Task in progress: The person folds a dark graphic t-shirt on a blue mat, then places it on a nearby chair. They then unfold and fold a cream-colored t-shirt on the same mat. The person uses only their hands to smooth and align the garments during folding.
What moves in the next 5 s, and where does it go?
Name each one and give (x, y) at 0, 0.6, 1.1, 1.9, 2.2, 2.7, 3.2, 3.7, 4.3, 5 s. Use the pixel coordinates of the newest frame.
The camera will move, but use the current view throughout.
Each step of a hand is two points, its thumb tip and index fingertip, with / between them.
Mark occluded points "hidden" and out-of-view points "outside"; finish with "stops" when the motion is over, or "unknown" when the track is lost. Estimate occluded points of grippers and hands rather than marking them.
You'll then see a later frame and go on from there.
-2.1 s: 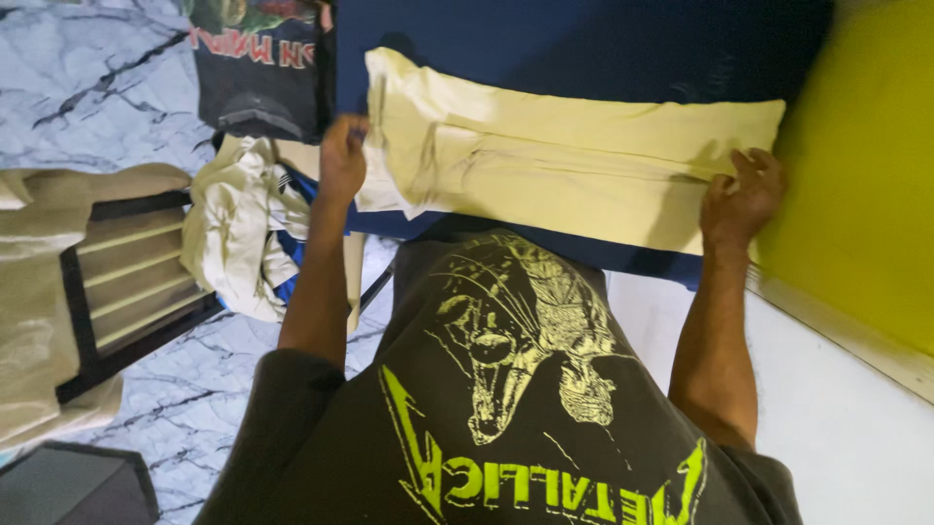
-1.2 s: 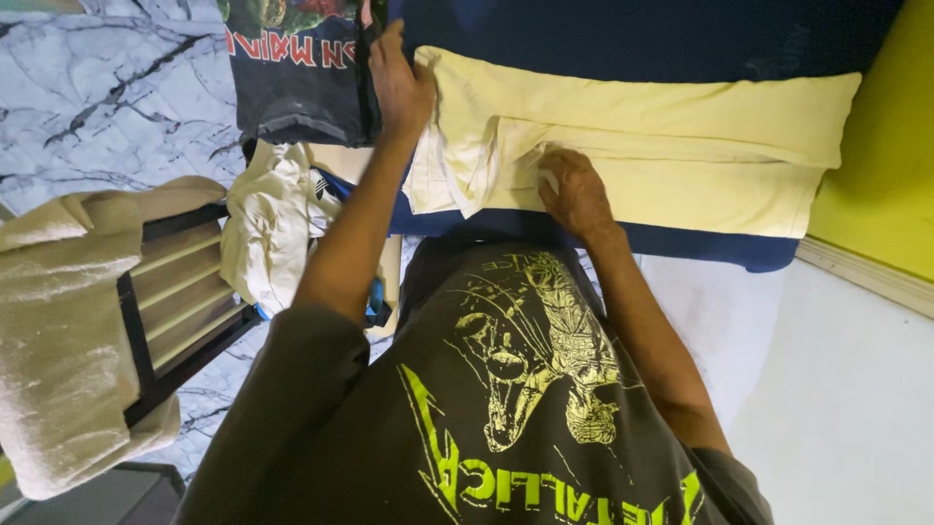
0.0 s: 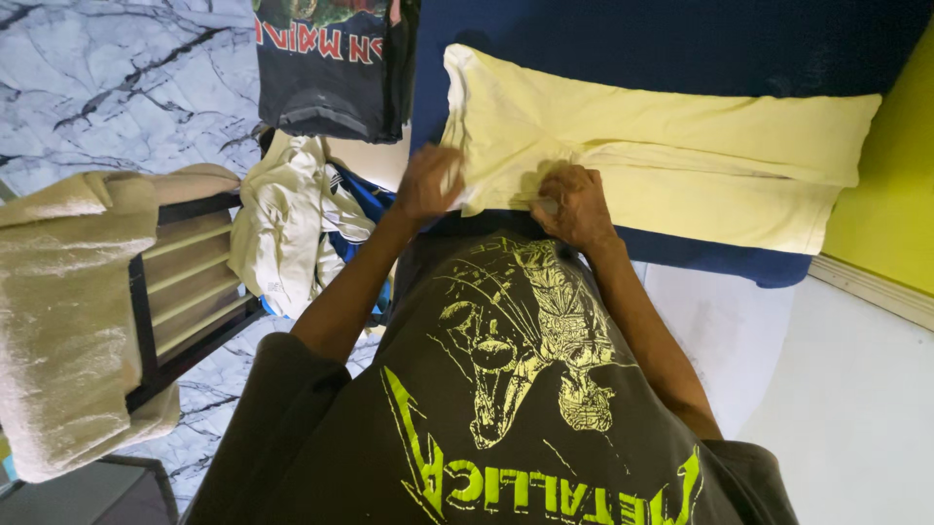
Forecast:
cream-colored t-shirt: (649, 157) (651, 157) (634, 142) (608, 122) (601, 118) (597, 126) (603, 130) (600, 128) (590, 124) (581, 116)
left hand: (459, 173)/(462, 156) (487, 80)/(485, 40) (529, 114)/(539, 83) (537, 87)/(542, 45) (532, 61)/(536, 35) (519, 56)/(522, 46) (550, 128)/(544, 80) (638, 129)/(651, 86) (652, 130)/(663, 75) (467, 47)/(461, 27)
right hand: (535, 207)/(541, 192) (536, 202)/(539, 188) (697, 151)/(699, 145) (772, 140)/(764, 159) (813, 87)/(843, 65) (833, 77)/(848, 68) (722, 143)/(772, 109) (717, 124)/(769, 81) (702, 108)/(785, 73) (700, 98)/(787, 55)

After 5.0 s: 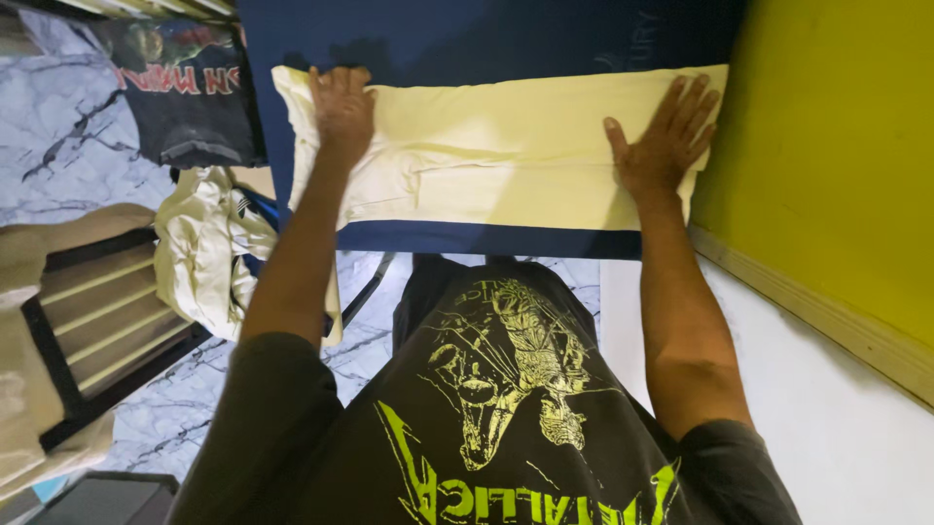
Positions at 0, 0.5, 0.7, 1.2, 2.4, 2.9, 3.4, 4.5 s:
cream-colored t-shirt: (496, 153) (492, 143) (496, 139) (516, 147) (526, 162) (542, 191) (542, 203) (527, 220)
left hand: (375, 94)/(366, 75) (319, 68)/(310, 64) (322, 65)/(311, 46) (378, 78)/(371, 65) (384, 180)/(357, 152) (382, 232)/(359, 220) (401, 268)/(390, 232) (368, 230)/(362, 239)
right hand: (608, 126)/(684, 80) (611, 117)/(688, 74) (614, 109)/(692, 71) (560, 84)/(560, 76) (621, 149)/(658, 126) (456, 229)/(475, 211) (468, 250)/(458, 216) (440, 273)/(441, 241)

